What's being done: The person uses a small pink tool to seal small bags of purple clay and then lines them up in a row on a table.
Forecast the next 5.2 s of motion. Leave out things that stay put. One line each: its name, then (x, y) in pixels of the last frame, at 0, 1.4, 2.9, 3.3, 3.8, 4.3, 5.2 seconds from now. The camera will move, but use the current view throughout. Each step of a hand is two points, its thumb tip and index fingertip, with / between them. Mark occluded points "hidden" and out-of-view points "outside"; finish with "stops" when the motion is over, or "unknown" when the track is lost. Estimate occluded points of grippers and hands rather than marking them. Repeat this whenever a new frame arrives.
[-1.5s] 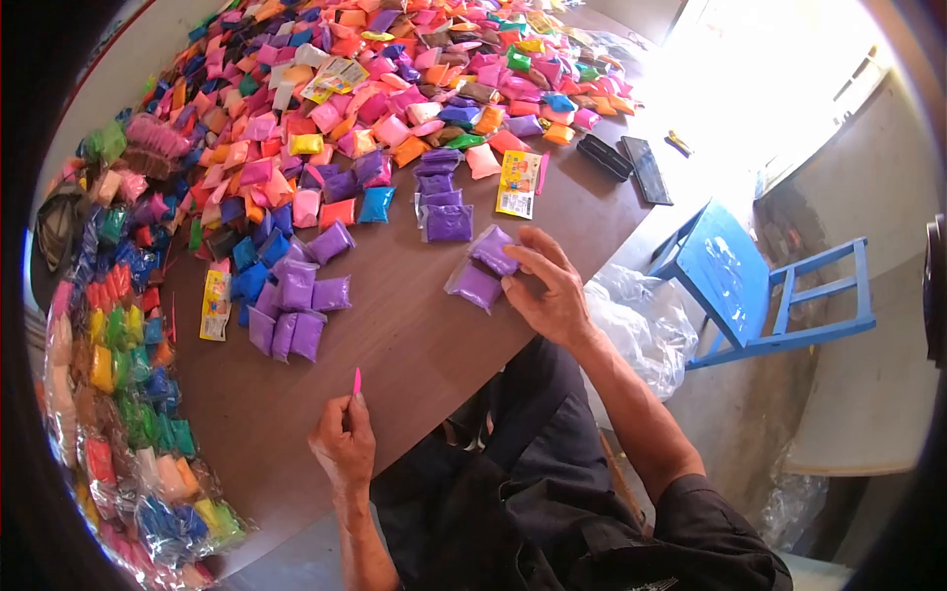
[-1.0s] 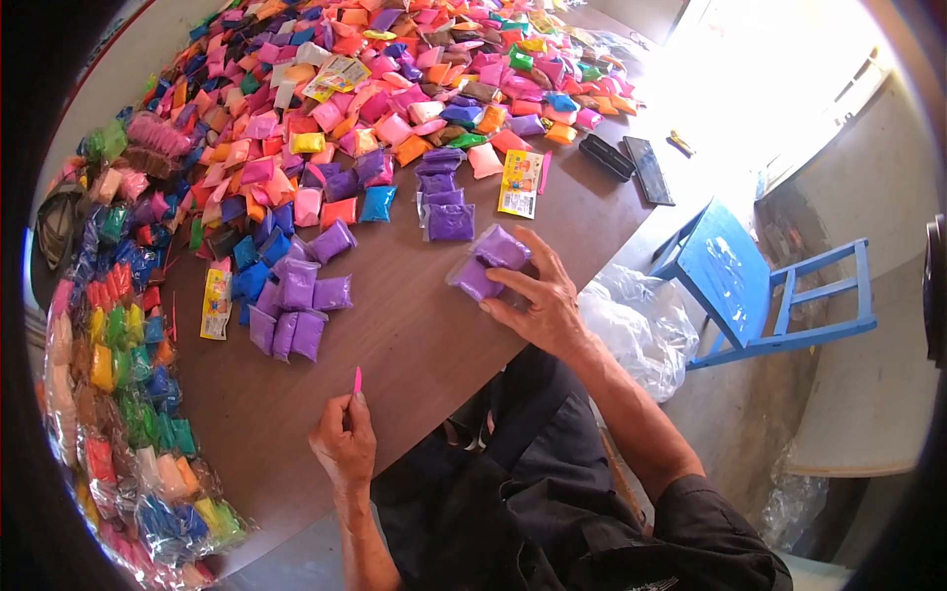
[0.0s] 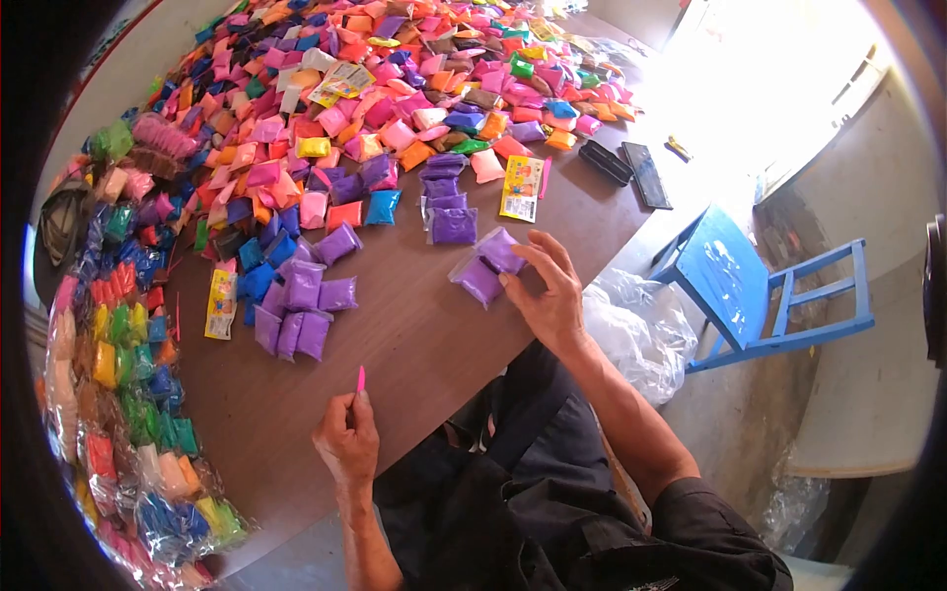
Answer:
small pink tool: (361, 381) (328, 385) (259, 455) (247, 473) (244, 479) (328, 435) (338, 425)
purple clay bag: (337, 294) (421, 310) (359, 342) (341, 394) (308, 449) (376, 387) (386, 380)
left hand: (360, 393)/(356, 401) (328, 399)/(335, 409) (260, 469)/(275, 478) (249, 486)/(264, 495) (246, 493)/(258, 501) (326, 449)/(331, 457) (339, 439)/(341, 446)
right hand: (505, 279)/(515, 246) (430, 337)/(425, 313) (369, 367)/(361, 344) (355, 416)/(346, 395) (329, 468)/(313, 447) (389, 444)/(366, 402) (403, 428)/(382, 391)

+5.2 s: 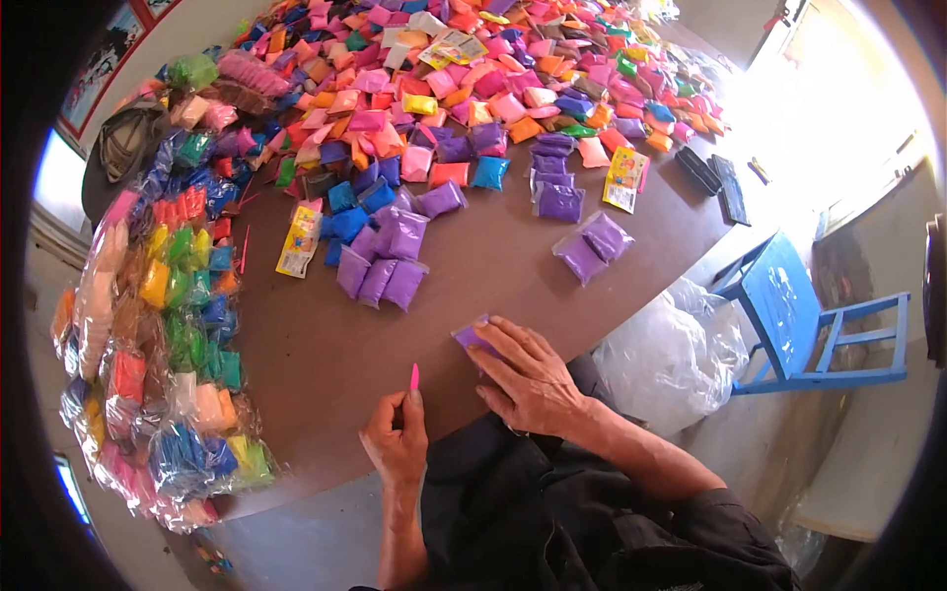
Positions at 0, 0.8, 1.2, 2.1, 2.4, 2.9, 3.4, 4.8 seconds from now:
small pink tool: (414, 378) (456, 347) (476, 337) (446, 334) (463, 347) (471, 346) (452, 338) (465, 363)
left hand: (413, 392)/(411, 401) (444, 356)/(443, 353) (466, 339)/(466, 341) (439, 345)/(434, 346) (452, 353)/(449, 356) (463, 355)/(458, 358) (442, 346)/(440, 349) (457, 376)/(454, 382)
right hand: (483, 390)/(474, 349) (488, 383)/(479, 356) (487, 383)/(475, 353) (487, 385)/(476, 355) (487, 383)/(478, 355) (492, 386)/(485, 361) (495, 385)/(487, 358) (482, 368)/(487, 353)

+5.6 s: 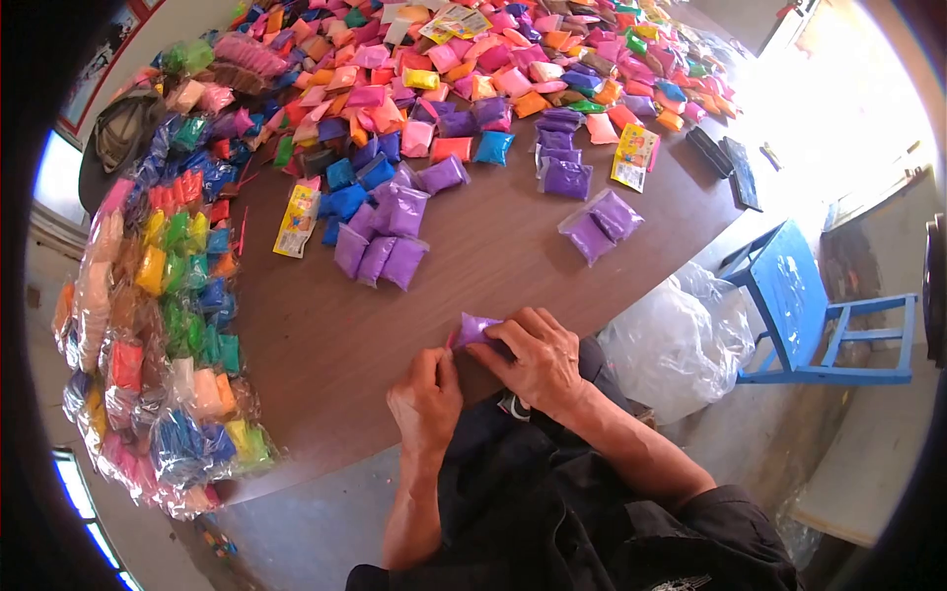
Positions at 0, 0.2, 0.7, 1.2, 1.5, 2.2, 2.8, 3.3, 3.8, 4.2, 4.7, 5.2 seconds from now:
small pink tool: (450, 340) (444, 342) (460, 345) (466, 344) (463, 341) (441, 334) (460, 339) (447, 339) (432, 336) stops
purple clay bag: (478, 329) (478, 330) (480, 335) (479, 332) (479, 333) (477, 332) (480, 333) (476, 335) (501, 327) (517, 310) (586, 230) (586, 224)
left hand: (447, 353)/(444, 360) (443, 355)/(439, 362) (458, 359)/(453, 365) (460, 359)/(455, 363) (456, 354)/(452, 362) (442, 347)/(435, 354) (456, 352)/(451, 354) (445, 350)/(441, 354) (429, 349)/(425, 352) stops
right hand: (477, 346)/(492, 333) (478, 348)/(492, 334) (485, 359)/(496, 338) (486, 356)/(492, 334) (485, 357)/(491, 334) (485, 355)/(492, 336) (485, 357)/(492, 338) (492, 357)/(489, 335) (529, 340)/(508, 320) (526, 345)/(515, 323) (605, 263)/(594, 241) (617, 258)/(604, 235)

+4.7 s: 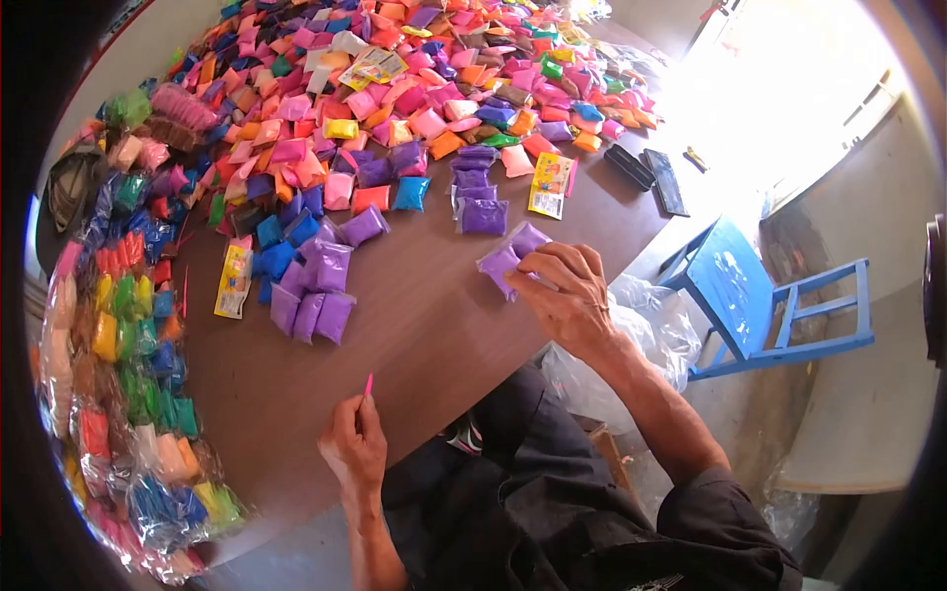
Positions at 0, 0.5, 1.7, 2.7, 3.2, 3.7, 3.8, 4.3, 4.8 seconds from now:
small pink tool: (368, 386) (368, 385) (323, 386) (330, 384) stops
purple clay bag: (334, 316) (334, 316) (356, 336) (416, 348) (411, 358) (422, 368) (422, 367) (436, 367) (440, 366)
left hand: (367, 397)/(362, 403) (367, 397)/(362, 403) (323, 399)/(331, 406) (329, 396)/(334, 403) stops
right hand: (526, 296)/(512, 277) (538, 289)/(522, 270) (356, 354)/(344, 327) (417, 349)/(422, 331) (407, 365)/(416, 333) (433, 380)/(415, 342) (428, 382)/(411, 352) (430, 377)/(432, 361) (440, 377)/(441, 368)

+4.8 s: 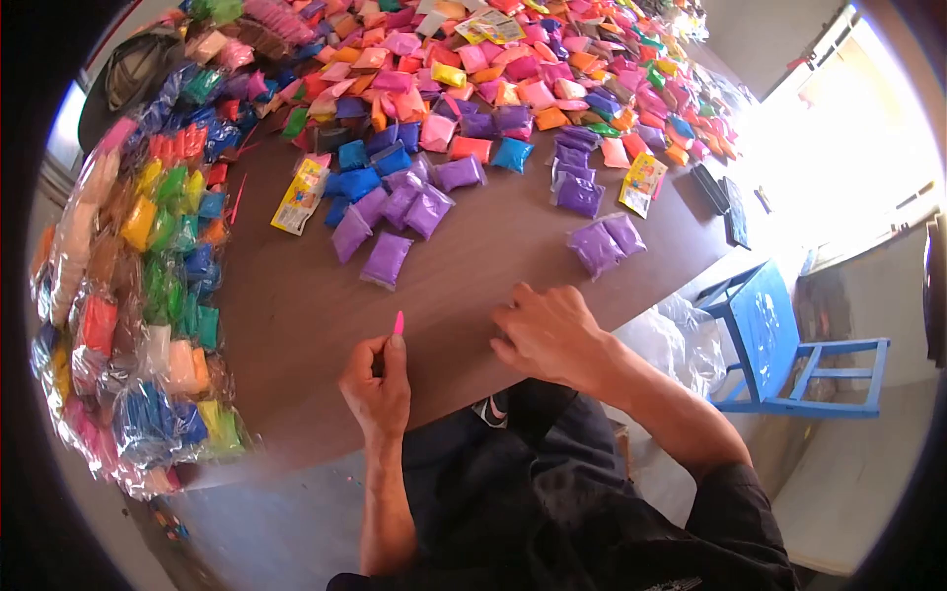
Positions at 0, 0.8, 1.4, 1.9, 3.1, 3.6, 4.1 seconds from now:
small pink tool: (398, 324) (400, 325) (401, 325) (402, 325) (488, 293) (503, 287) (479, 277)
purple clay bag: (514, 327) (521, 327) (523, 330) (524, 333) (498, 303) stops
left hand: (390, 336)/(390, 343) (395, 338)/(395, 344) (395, 338)/(396, 346) (397, 337)/(397, 346) (481, 303)/(474, 308) (492, 289)/(484, 294) (475, 284)/(468, 288)
right hand: (510, 339)/(513, 331) (523, 348)/(524, 335) (521, 352)/(517, 333) (529, 357)/(520, 339) (508, 338)/(504, 321) (502, 336)/(504, 324) (499, 332)/(503, 319)

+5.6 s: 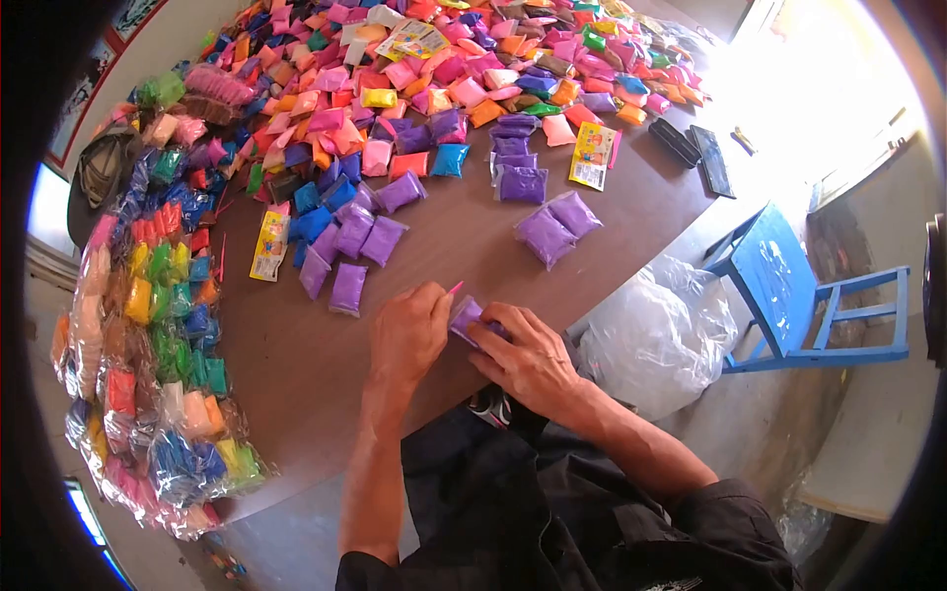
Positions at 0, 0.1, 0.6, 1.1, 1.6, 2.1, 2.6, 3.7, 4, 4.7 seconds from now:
small pink tool: (454, 290) (457, 299) (446, 320) (449, 323) (471, 346) (454, 332) (427, 329) (423, 325) (402, 333) (403, 333)
purple clay bag: (469, 319) (470, 319) (471, 322) (471, 322) (471, 320) (466, 319) (460, 320) (453, 317) (487, 307) (498, 269)
left hand: (449, 296)/(440, 306) (450, 307)/(441, 315) (444, 334)/(437, 341) (448, 333)/(439, 344) (464, 356)/(455, 363) (450, 341)/(444, 352) (427, 339)/(423, 351) (422, 337)/(417, 349) (403, 345)/(400, 357) (402, 345)/(398, 357)
right hand: (477, 358)/(471, 328) (477, 361)/(473, 328) (486, 355)/(487, 333) (489, 354)/(487, 328) (487, 349)/(487, 330) (486, 331)/(477, 314) (474, 339)/(474, 325) (467, 330)/(471, 317) (504, 316)/(490, 300) (523, 314)/(502, 290)

